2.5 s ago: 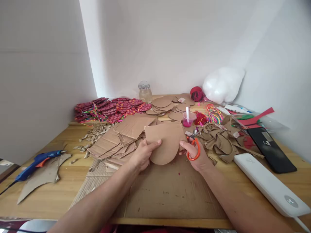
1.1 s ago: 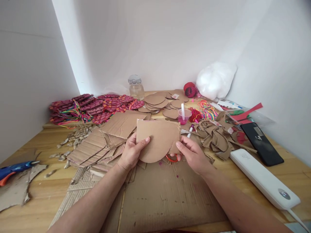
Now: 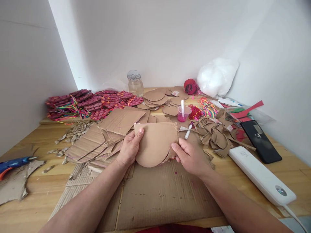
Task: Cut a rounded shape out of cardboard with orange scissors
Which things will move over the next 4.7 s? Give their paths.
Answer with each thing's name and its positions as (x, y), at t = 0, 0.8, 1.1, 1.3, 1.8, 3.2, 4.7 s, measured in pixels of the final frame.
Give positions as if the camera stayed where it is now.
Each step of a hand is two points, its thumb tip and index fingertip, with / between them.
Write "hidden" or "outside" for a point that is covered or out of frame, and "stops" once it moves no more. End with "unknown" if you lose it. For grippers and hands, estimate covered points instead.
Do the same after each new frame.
rounded cardboard piece: (155, 143) (156, 144) (160, 146) (145, 136) (141, 137) (144, 139) (133, 143)
orange-handled scissors: (173, 151) (173, 151) (173, 151) (173, 151) (173, 151) (173, 144) (153, 149)
thin cardboard offcut strip: (172, 153) (175, 157) (184, 162) (202, 176) (196, 143) hidden hidden
left hand: (144, 128)/(148, 130) (144, 129)/(147, 130) (145, 131)/(148, 132) (128, 122)/(131, 122) (131, 123)/(133, 124) (135, 126)/(137, 126) (133, 125)/(138, 124)
right hand: (173, 143)/(180, 153) (170, 146)/(176, 153) (176, 150)/(181, 162) (187, 159)/(192, 173) (191, 135)/(192, 143) (164, 156)/(172, 148) (172, 136)/(171, 135)

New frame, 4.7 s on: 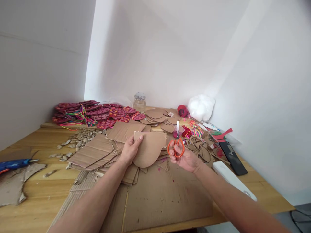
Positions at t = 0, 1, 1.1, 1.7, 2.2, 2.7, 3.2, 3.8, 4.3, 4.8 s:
orange-handled scissors: (177, 145) (171, 151) (171, 152) (168, 157) (166, 155) (167, 153) (167, 154) (166, 159) (167, 164) (167, 160)
left hand: (143, 136)/(144, 136) (149, 144)/(150, 136) (156, 149)/(158, 146) (162, 153)/(161, 160) (160, 149)/(159, 156) (162, 150)/(161, 152) (161, 153)/(160, 151) (162, 153)/(157, 158) (163, 159)/(159, 163) (161, 154)/(158, 161)
right hand: (175, 146)/(172, 146) (167, 158)/(166, 158) (167, 159)/(165, 159) (165, 164)/(161, 172) (165, 164)/(160, 164) (165, 159)/(162, 161) (163, 161)/(163, 163) (167, 168)/(160, 169) (168, 176)/(166, 177) (168, 170)/(159, 171)

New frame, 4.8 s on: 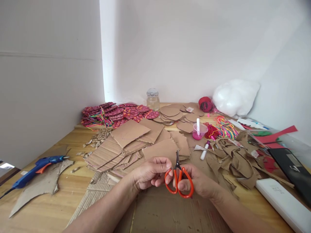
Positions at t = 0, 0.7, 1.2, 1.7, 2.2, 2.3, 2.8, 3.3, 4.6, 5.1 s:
orange-handled scissors: (178, 176) (176, 180) (178, 176) (178, 175) (180, 167) (181, 166) (180, 171) (182, 175) (181, 167) (180, 171)
left hand: (172, 164)/(168, 172) (173, 165)/(168, 177) (170, 163)/(168, 178) (170, 162)/(168, 178) (168, 153)/(172, 171) (172, 159)/(174, 168) (174, 164)/(174, 174) (173, 167)/(172, 177) (172, 162)/(174, 170) (173, 165)/(172, 173)
right hand: (180, 188)/(170, 185) (178, 193)/(170, 187) (184, 186)/(174, 192) (182, 187)/(169, 183) (184, 177)/(173, 179) (183, 172)/(177, 177) (182, 179)/(176, 183) (181, 183)/(174, 181) (183, 173)/(177, 175) (181, 178)/(174, 179)

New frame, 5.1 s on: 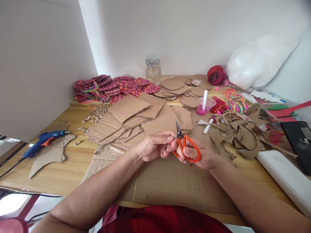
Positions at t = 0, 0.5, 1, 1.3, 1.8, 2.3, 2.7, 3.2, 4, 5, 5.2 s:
rounded cardboard piece: (161, 126) (161, 126) (161, 126) (161, 126) (161, 126) (161, 126) (161, 126) (161, 126) (161, 126) (165, 133) (165, 132)
orange-handled scissors: (183, 143) (184, 141) (184, 140) (184, 141) (183, 145) (182, 146) (181, 145) (180, 147) (180, 148) (188, 130) (189, 130)
left hand: (175, 137)/(174, 145) (175, 136)/(175, 145) (175, 135)/(175, 144) (175, 136)/(175, 144) (173, 136)/(172, 148) (173, 133)/(173, 148) (172, 130)/(173, 147) (173, 131)/(173, 147) (172, 131)/(169, 149) (156, 120)/(158, 122) (158, 118)/(157, 126)
right hand: (184, 150)/(175, 151) (185, 146)/(176, 148) (186, 146)/(175, 147) (186, 146)/(175, 146) (185, 151)/(175, 154) (185, 151)/(175, 155) (184, 151)/(172, 153) (182, 152)/(173, 153) (180, 156)/(173, 159) (182, 132)/(181, 136) (183, 131)/(181, 136)

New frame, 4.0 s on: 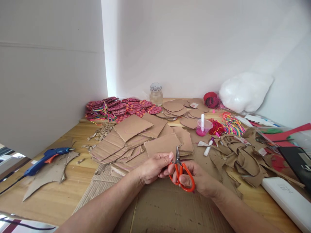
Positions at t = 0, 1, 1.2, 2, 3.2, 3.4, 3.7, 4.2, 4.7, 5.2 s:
rounded cardboard piece: (163, 146) (166, 154) (166, 153) (162, 160) (160, 133) (161, 135) (166, 141) (167, 143) (164, 139) (164, 140)
orange-handled scissors: (181, 171) (188, 152) (189, 152) (181, 162) (190, 155) (188, 159) (190, 161) (191, 159) (192, 159) (189, 162)
left hand: (172, 153)/(170, 171) (158, 141)/(160, 142) (159, 139)/(159, 146) (154, 152)/(153, 144) (155, 137)/(148, 130) (159, 142)/(153, 131) (164, 146)/(156, 132) (166, 148)/(156, 134) (161, 143)/(153, 130) (157, 141)/(150, 124)
right hand: (180, 179)/(174, 183) (182, 154)/(181, 158) (183, 153)/(181, 157) (176, 165)/(173, 168) (183, 157)/(184, 158) (179, 159)/(185, 163) (184, 154)/(185, 168) (184, 154)/(188, 166) (185, 154)/(189, 167) (183, 157)/(185, 170)

